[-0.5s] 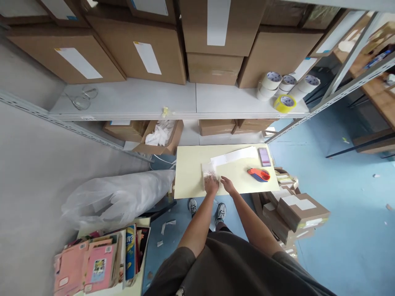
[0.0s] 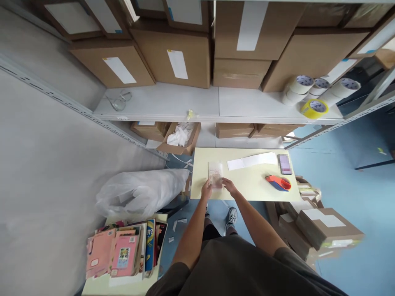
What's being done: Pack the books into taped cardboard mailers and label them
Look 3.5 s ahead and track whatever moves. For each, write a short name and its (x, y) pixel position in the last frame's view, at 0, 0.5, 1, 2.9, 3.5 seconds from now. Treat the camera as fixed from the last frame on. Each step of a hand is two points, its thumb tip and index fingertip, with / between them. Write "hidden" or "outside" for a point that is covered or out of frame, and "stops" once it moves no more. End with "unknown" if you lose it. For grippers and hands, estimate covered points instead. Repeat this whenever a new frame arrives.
small colorful book: (215, 179) (201, 163) (204, 166) stops
translucent bubble wrap sheet: (215, 174) (200, 159) (204, 163) stops
left hand: (213, 184)/(211, 178) (194, 167)/(193, 163) (187, 186)/(184, 175) outside outside

